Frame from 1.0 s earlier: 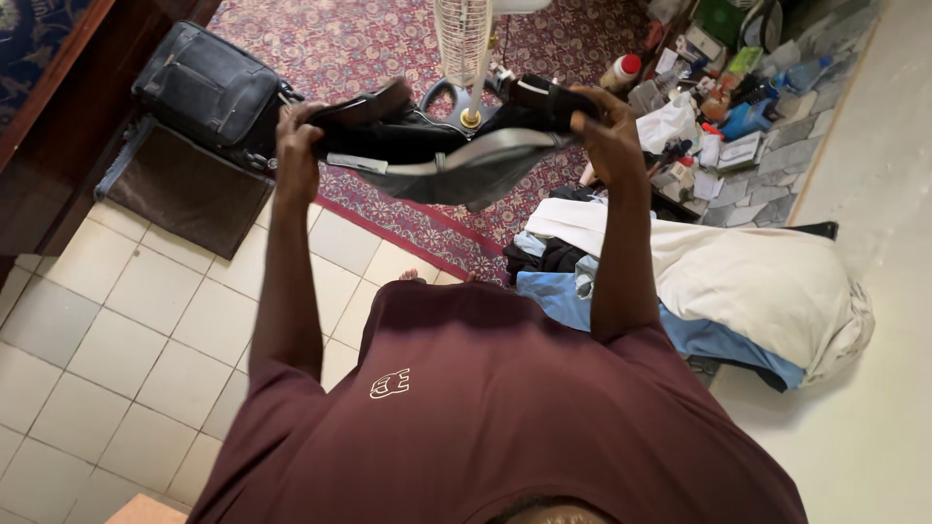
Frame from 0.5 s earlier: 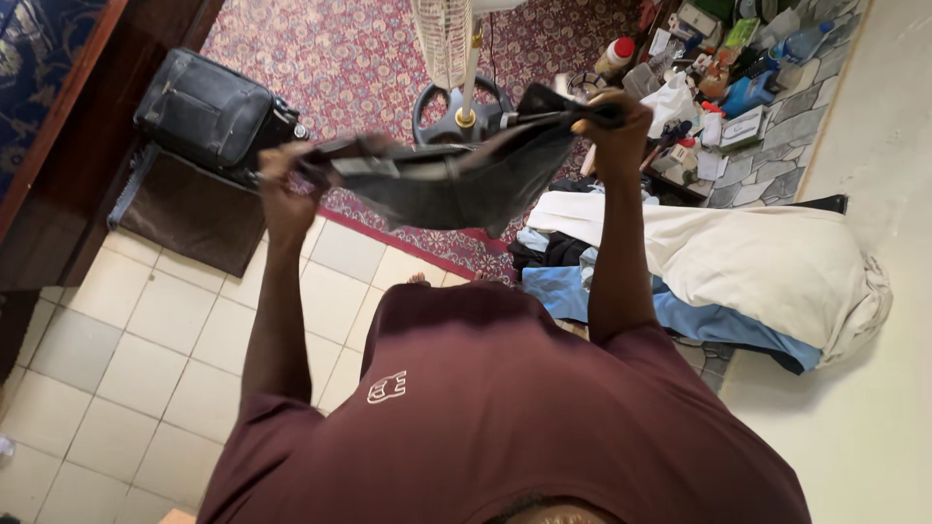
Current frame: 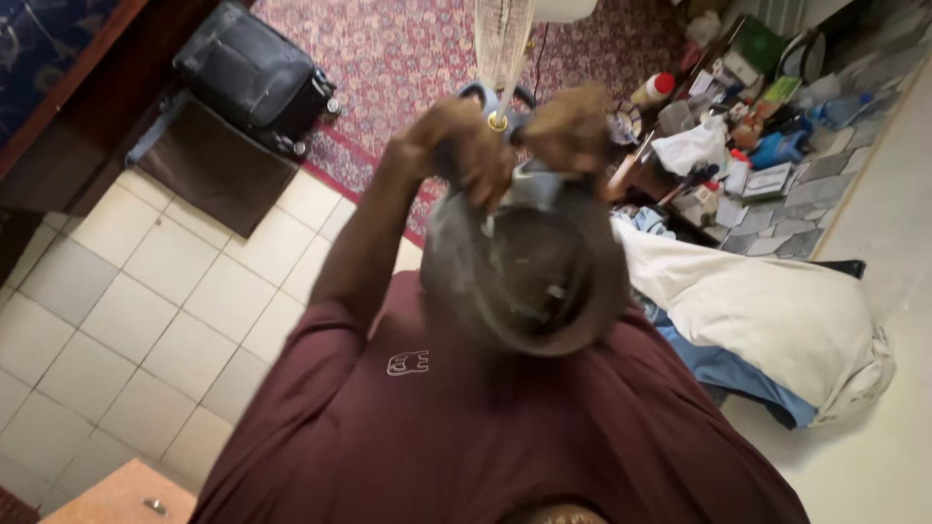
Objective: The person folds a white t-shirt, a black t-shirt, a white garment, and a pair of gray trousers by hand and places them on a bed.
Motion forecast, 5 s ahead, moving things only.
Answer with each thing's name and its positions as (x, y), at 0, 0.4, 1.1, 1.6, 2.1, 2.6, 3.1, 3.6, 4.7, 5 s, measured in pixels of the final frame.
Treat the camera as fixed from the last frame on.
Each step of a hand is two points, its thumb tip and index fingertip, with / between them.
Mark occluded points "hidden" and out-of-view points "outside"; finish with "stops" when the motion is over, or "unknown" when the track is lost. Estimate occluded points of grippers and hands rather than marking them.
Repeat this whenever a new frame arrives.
gray trousers: (521, 255) (488, 183) (459, 152) (482, 187) (484, 242) (483, 284) (480, 223) (460, 258) (416, 232) (341, 207)
left hand: (465, 179)/(478, 177) (475, 137)/(472, 83) (411, 76)/(374, 45) (421, 143)/(409, 96) (460, 219)/(472, 216) (397, 253)/(413, 234) (455, 231)/(439, 197) (436, 224)/(438, 221) (402, 250)/(381, 223) (330, 243)/(291, 226)
right hand: (509, 195)/(513, 156) (465, 118)/(468, 68) (541, 150)/(553, 114) (536, 151)/(549, 118) (511, 150)/(523, 108) (485, 278)/(471, 281) (525, 198)/(491, 190) (482, 240)/(484, 221) (492, 202)/(458, 203) (381, 236)/(381, 205)

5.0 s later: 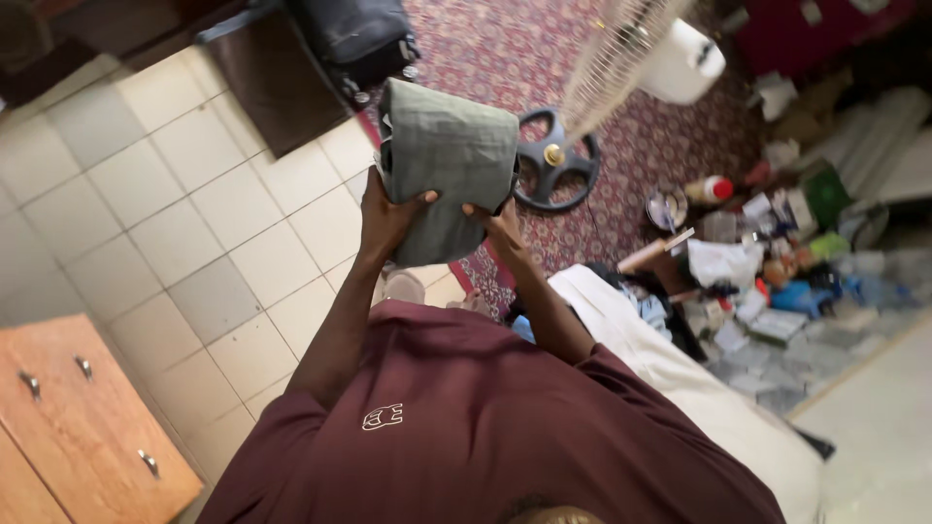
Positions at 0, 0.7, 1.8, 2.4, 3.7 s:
gray trousers: (447, 167) (242, 184) outside outside outside
left hand: (429, 195)/(398, 163) (241, 213)/(135, 165) outside outside outside
right hand: (467, 210)/(476, 181) (274, 148)/(273, 161) outside outside outside

